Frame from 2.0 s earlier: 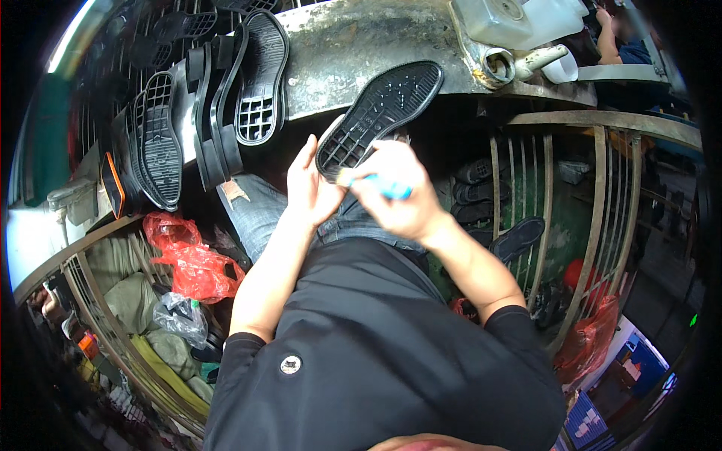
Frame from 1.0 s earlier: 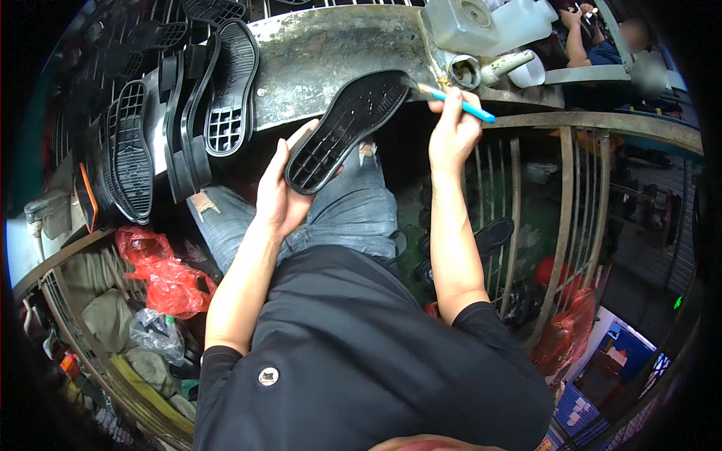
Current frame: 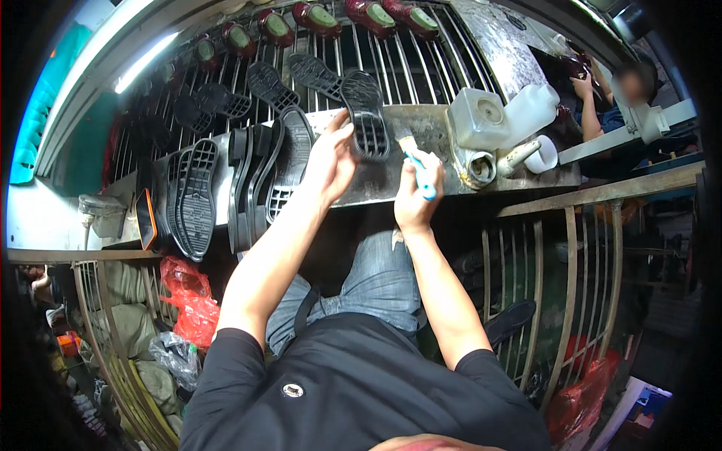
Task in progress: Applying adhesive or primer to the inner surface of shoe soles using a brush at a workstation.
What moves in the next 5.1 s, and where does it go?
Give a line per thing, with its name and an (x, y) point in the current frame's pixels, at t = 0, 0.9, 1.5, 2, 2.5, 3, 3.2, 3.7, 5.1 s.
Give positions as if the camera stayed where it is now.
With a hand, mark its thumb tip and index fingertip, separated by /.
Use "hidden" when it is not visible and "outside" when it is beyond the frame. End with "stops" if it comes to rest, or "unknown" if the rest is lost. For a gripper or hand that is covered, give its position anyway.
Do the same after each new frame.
blue-handled brush: (419, 167) (411, 163) (412, 162) (411, 165) (495, 191) (444, 195) (456, 214) (495, 207) (470, 197)
black shoe sole: (364, 113) (347, 71) stops
black shoe sole: (243, 189) (243, 189) (243, 189) (245, 164) (384, 228) (384, 224) (389, 226) (391, 213) (388, 214)
black shoe sole: (233, 189) (233, 189) (213, 176) (210, 184) stops
left hand: (348, 125)/(348, 109) (258, 196)/(247, 172) (225, 192)/(217, 180) (213, 191)/(225, 163) (346, 229)/(379, 234) (336, 231)/(368, 229) (342, 233)/(373, 224) (329, 221)/(360, 214) (329, 217)/(362, 209)
right hand: (405, 162)/(412, 154) (400, 157)/(407, 146) (401, 154)/(409, 145) (400, 160)/(408, 150) (491, 188)/(493, 182) (436, 191)/(435, 186) (446, 206)/(450, 203) (486, 196)/(486, 195) (469, 190)/(467, 191)

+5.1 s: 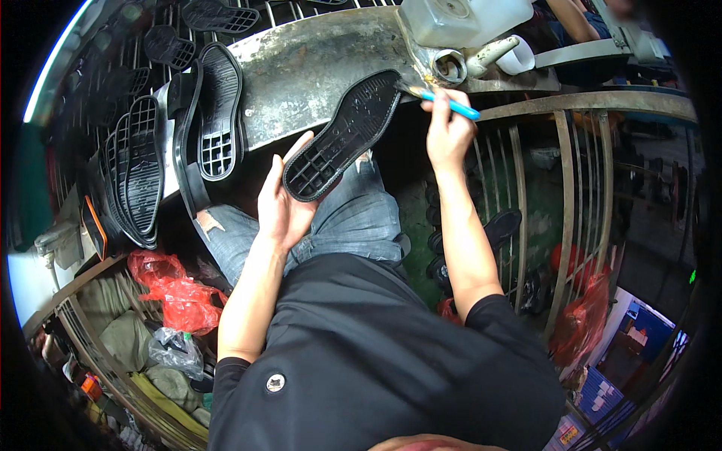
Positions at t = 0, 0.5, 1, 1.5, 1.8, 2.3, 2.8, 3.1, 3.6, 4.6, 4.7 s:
blue-handled brush: (440, 100) (374, 141) (384, 130) (359, 70) (349, 77) (360, 64) (366, 63) (354, 63) (438, 100) (411, 98) (410, 105)
black shoe sole: (343, 134) (343, 134) (329, 134) outside outside outside stops
black shoe sole: (190, 126) (190, 126) (190, 126) (190, 126) (190, 126) (190, 126) (190, 126) (187, 104) (228, 156) (332, 143) (333, 144)
black shoe sole: (179, 124) (179, 124) (179, 124) (179, 124) (179, 124) (179, 124) (160, 132) (152, 147) stops
left hand: (274, 154)/(311, 134) (276, 159)/(311, 140) (268, 151)/(304, 130) (294, 8)/outside outside (214, 112)/(193, 84) (148, 167)/(135, 153) (187, 161)/(180, 145) (191, 210)/(238, 161) (280, 175)/(310, 153) (279, 174)/(311, 150)
right hand: (438, 93)/(436, 94) (370, 137)/(364, 132) (360, 128)/(364, 134) (343, 66)/(353, 50) (331, 73)/(342, 55) (347, 62)/(354, 50) (353, 61)/(360, 49) (342, 62)/(350, 49) (425, 91)/(425, 83) (402, 96)/(405, 91) (403, 103)/(405, 98)

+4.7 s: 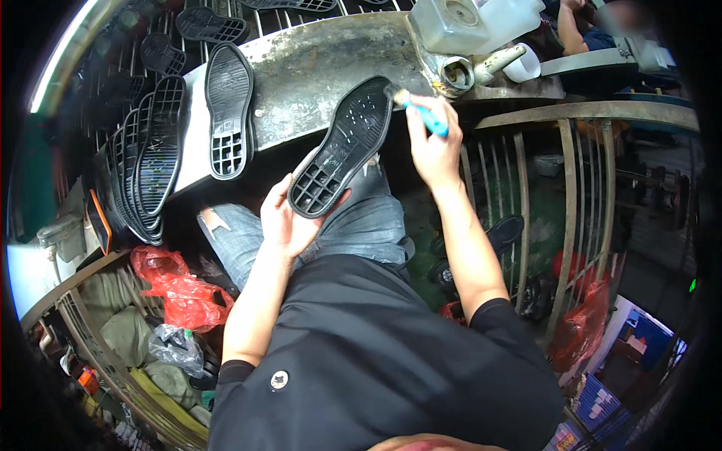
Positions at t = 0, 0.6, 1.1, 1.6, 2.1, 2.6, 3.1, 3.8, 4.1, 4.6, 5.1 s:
blue-handled brush: (419, 110) (429, 115) (353, 197) (429, 99) (456, 108) (321, 216) (378, 113) (358, 71) (357, 73) (381, 56) (371, 53)
black shoe sole: (342, 147) (345, 137) (344, 138) (350, 141) (346, 138) (339, 135) (316, 103) outside outside stops
left hand: (288, 175)/(320, 152) (274, 166)/(310, 148) (281, 165)/(313, 144) (281, 160)/(314, 139) (277, 159)/(313, 138) (274, 164)/(312, 141) (255, 121)/(294, 97) outside (342, 13)/outside (239, 197)/(212, 185) (251, 214)/(235, 205)
right hand: (411, 109)/(414, 103) (411, 114)/(412, 110) (336, 194)/(338, 183) (420, 92)/(425, 95) (446, 93)/(442, 95) (311, 214)/(314, 193) (370, 102)/(370, 102) (341, 77)/(354, 61) (343, 73)/(354, 57) (367, 52)/(373, 40) (371, 51)/(360, 31)

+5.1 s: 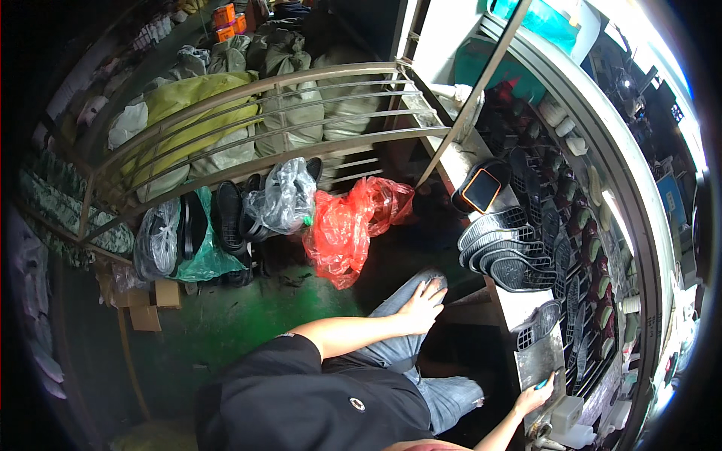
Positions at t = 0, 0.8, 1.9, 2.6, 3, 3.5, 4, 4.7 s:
left hand: (435, 321)/(440, 306) (426, 330)/(434, 315) (322, 330)/(323, 331) (298, 363)/(294, 363) (297, 371)/(295, 374) (318, 351)/(315, 348) (540, 278)/(559, 267) (542, 282)/(560, 270)
right hand: (544, 383)/(555, 373) (443, 346)/(450, 345) (428, 348)/(422, 351) (429, 354)/(427, 359) (427, 354)/(422, 359) (428, 359)/(423, 361) (426, 350)/(424, 353) (349, 374)/(328, 361)

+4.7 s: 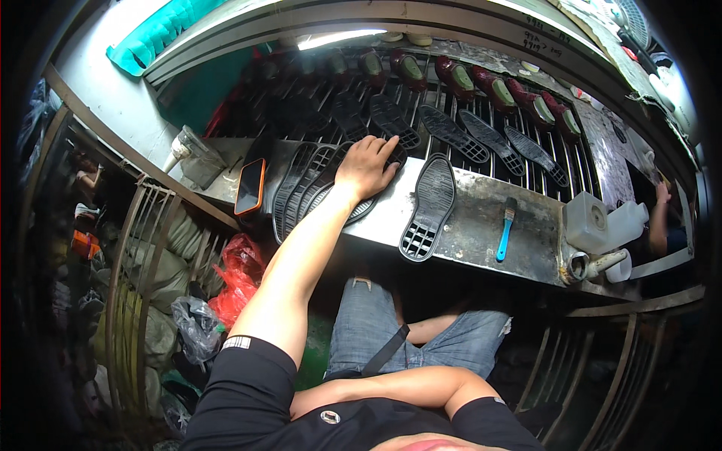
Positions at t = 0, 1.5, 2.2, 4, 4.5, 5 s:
blue-handled brush: (505, 230) (505, 230) (505, 230) (505, 230) (505, 230) (528, 250)
left hand: (395, 166)/(395, 137) (389, 167)/(390, 137) (401, 164)/(398, 138) (378, 166)/(382, 141) (393, 161)/(397, 135) (436, 253)/(435, 216)
right hand: (276, 427)/(265, 425) (397, 309)/(401, 315) (418, 305)/(421, 306) (398, 301)/(398, 300) (490, 253)/(506, 241) (530, 258)/(544, 248)

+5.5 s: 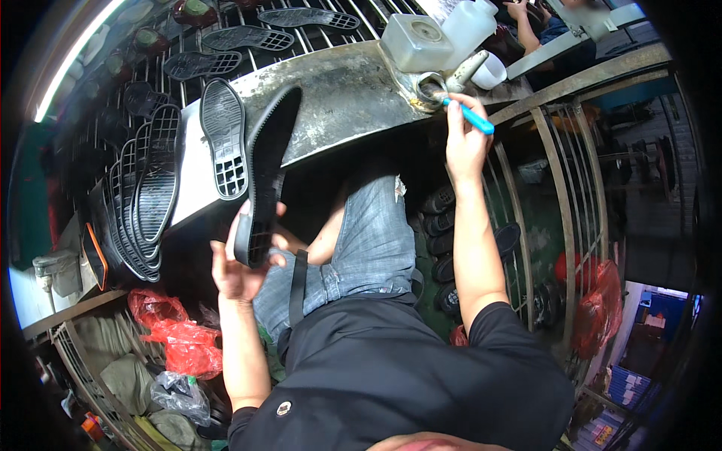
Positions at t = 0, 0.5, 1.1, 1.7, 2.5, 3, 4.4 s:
blue-handled brush: (464, 110) (436, 121) (335, 123) (440, 103) (296, 256) (328, 159) (289, 257)
black shoe sole: (266, 173) (305, 182) (299, 185) (308, 179) (299, 180) (299, 187) (294, 185)
left hand: (210, 236)/(255, 198) (262, 221)/(297, 202) (254, 221)/(292, 201) (258, 218)/(290, 199) (254, 220)/(286, 197) (256, 215)/(285, 191) (254, 222)/(287, 204)
right hand: (446, 104)/(446, 100) (427, 113)/(421, 110) (338, 125)/(340, 116) (442, 102)/(446, 98) (296, 270)/(292, 246) (347, 148)/(354, 149) (293, 265)/(287, 248)

